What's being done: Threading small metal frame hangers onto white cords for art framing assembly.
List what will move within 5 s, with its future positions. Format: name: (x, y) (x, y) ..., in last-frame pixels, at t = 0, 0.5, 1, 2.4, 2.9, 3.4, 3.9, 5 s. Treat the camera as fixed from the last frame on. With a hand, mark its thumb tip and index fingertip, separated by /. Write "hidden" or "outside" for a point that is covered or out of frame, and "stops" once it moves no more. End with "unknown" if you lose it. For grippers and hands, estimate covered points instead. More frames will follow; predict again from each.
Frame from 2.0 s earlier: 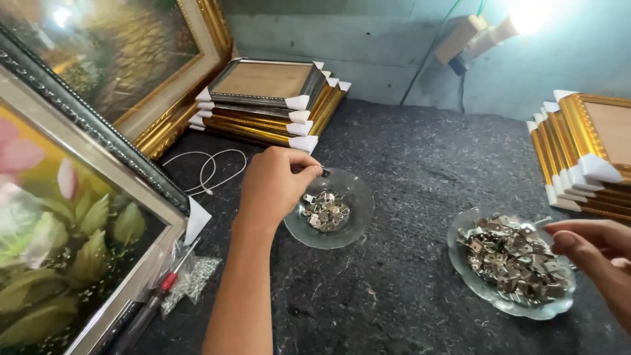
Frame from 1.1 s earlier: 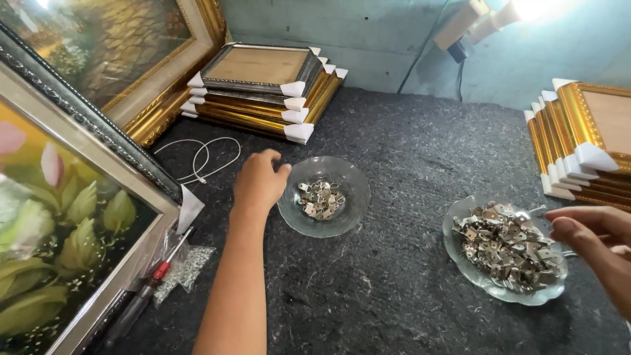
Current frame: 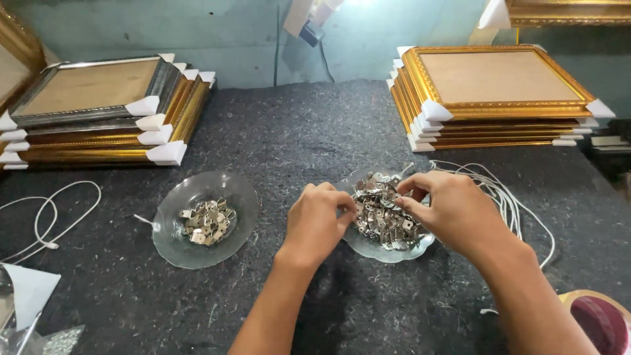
left hand: (350, 218)/(352, 213) (353, 196)/(360, 190) (346, 182)/(355, 178) (345, 187)/(355, 182) (346, 188)/(355, 182) (346, 188)/(354, 182) (345, 189)/(354, 183) (352, 185)/(357, 177)
right hand: (403, 204)/(401, 194) (397, 210)/(393, 200) (397, 225)/(386, 218) (408, 225)/(393, 229) (390, 231)/(391, 228) (391, 233)/(393, 232) (388, 231)/(391, 229) (405, 174)/(404, 179)

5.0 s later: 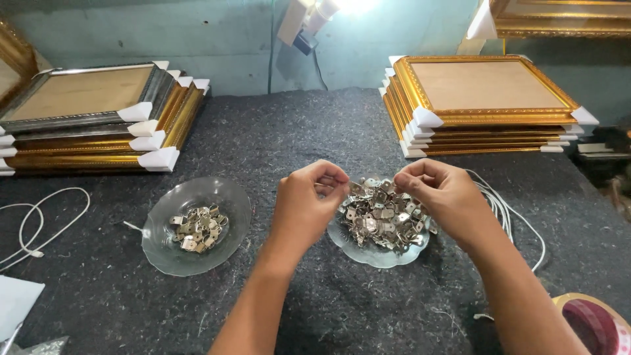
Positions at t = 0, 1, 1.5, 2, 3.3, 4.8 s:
small folded metal hanger plate: (351, 184) (368, 183) (371, 185) (372, 185) (372, 184) (382, 176)
small wire hanger ring: (394, 181) (385, 179) (388, 182) (384, 181) (379, 186) (385, 175)
left hand: (344, 190)/(349, 182) (361, 188)/(362, 175) (362, 186)/(366, 175) (364, 187)/(367, 176) (365, 176)/(358, 174) (384, 184)/(380, 175)
right hand: (396, 178)/(395, 184) (395, 184)/(393, 168) (400, 180)/(394, 165) (393, 188)/(388, 168) (380, 198)/(378, 182) (386, 171)/(388, 180)

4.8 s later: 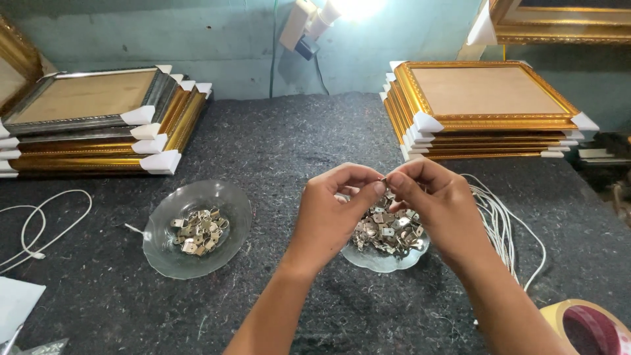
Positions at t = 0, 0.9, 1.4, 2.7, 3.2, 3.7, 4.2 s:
small folded metal hanger plate: (383, 180) (380, 179) (382, 181) (388, 178) (374, 170) (378, 173) (385, 177)
left hand: (385, 188)/(381, 180) (378, 191)/(382, 190) (377, 187)/(376, 205) (388, 176)/(384, 177) (370, 171)/(367, 174) (376, 178)/(375, 169) (378, 185)/(383, 173)
right hand: (387, 175)/(388, 184) (392, 177)/(388, 180) (388, 176)/(394, 181) (399, 177)/(388, 176) (404, 159)/(380, 164) (381, 180)/(386, 177) (385, 180)/(388, 179)

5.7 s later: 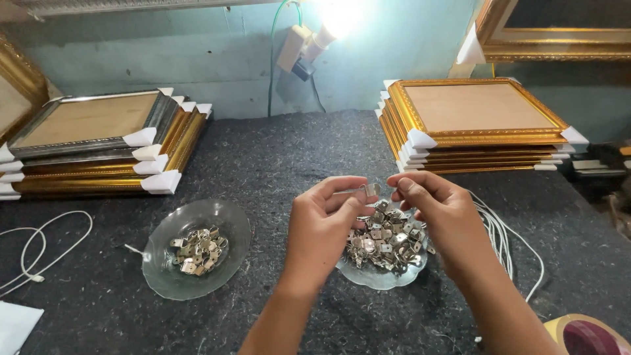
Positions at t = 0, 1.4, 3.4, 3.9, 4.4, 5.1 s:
left hand: (363, 196)/(367, 181) (372, 204)/(364, 187) (136, 192)/(152, 189) (348, 232)/(355, 231) (349, 228)/(351, 224) (376, 197)/(377, 202)
right hand: (401, 181)/(389, 180) (386, 189)/(380, 186) unknown

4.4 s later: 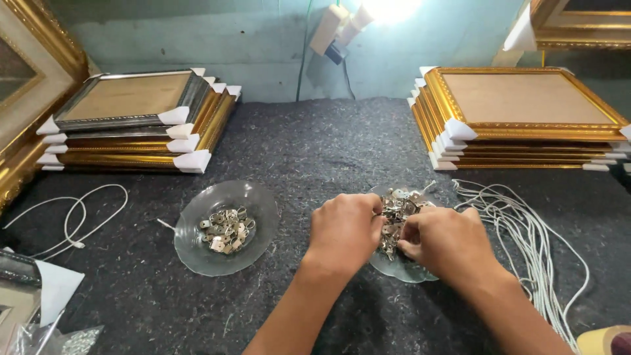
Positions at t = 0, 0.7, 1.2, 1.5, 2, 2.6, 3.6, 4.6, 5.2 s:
small wire hanger ring: hidden (411, 181) (400, 171) (394, 161) (397, 168) (417, 183) (412, 177) (425, 181) (426, 184)
small folded metal hanger plate: hidden hidden hidden (434, 179) (449, 160) (428, 188) (414, 180) (422, 183) (428, 189)
left hand: (378, 218)/(379, 215) (412, 188)/(412, 193) (399, 179)/(401, 181) (391, 166)/(391, 165) (401, 179)/(401, 177) (416, 187)/(416, 188) (409, 182)/(408, 193) (418, 187)/(420, 189) (418, 188)/(425, 190)
right hand: (406, 245)/(410, 244) (431, 181)/(417, 183) (392, 234)/(393, 231) (445, 177)/(439, 172) (455, 163)/(451, 167) (441, 174)/(429, 176) (424, 185)/(412, 188) (417, 192)/(424, 187) (434, 183)/(445, 194)

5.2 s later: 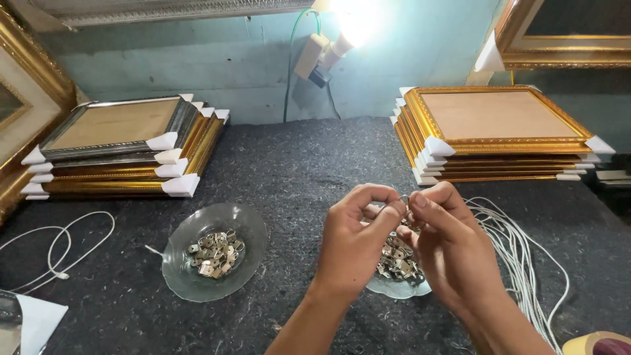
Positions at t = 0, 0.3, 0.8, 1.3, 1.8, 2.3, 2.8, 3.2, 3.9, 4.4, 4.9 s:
small wire hanger ring: (405, 202) (396, 206) (406, 199) (409, 188) (413, 191) (409, 193) (405, 198) (395, 193) (403, 193) hidden hidden
small folded metal hanger plate: (407, 207) (400, 195) (405, 195) (407, 196) (412, 198) (407, 199) (405, 203) (393, 191) (402, 194) stops
left hand: (398, 206)/(404, 208) (386, 198)/(388, 206) (399, 199)/(400, 200) (400, 206)/(405, 207) (410, 205)/(407, 206) (403, 202)/(401, 200) (403, 211)/(405, 203) (388, 196)/(389, 194) (394, 199)/(400, 188) (401, 202)/(403, 199) (400, 200)/(400, 188)
right hand: (413, 201)/(424, 211) (416, 192)/(403, 205) (417, 192)/(411, 195) (414, 190)/(408, 207) (422, 190)/(413, 201) (418, 196)/(409, 204) (416, 198)/(406, 203) (432, 182)/(397, 188) (408, 203)/(409, 195) stops

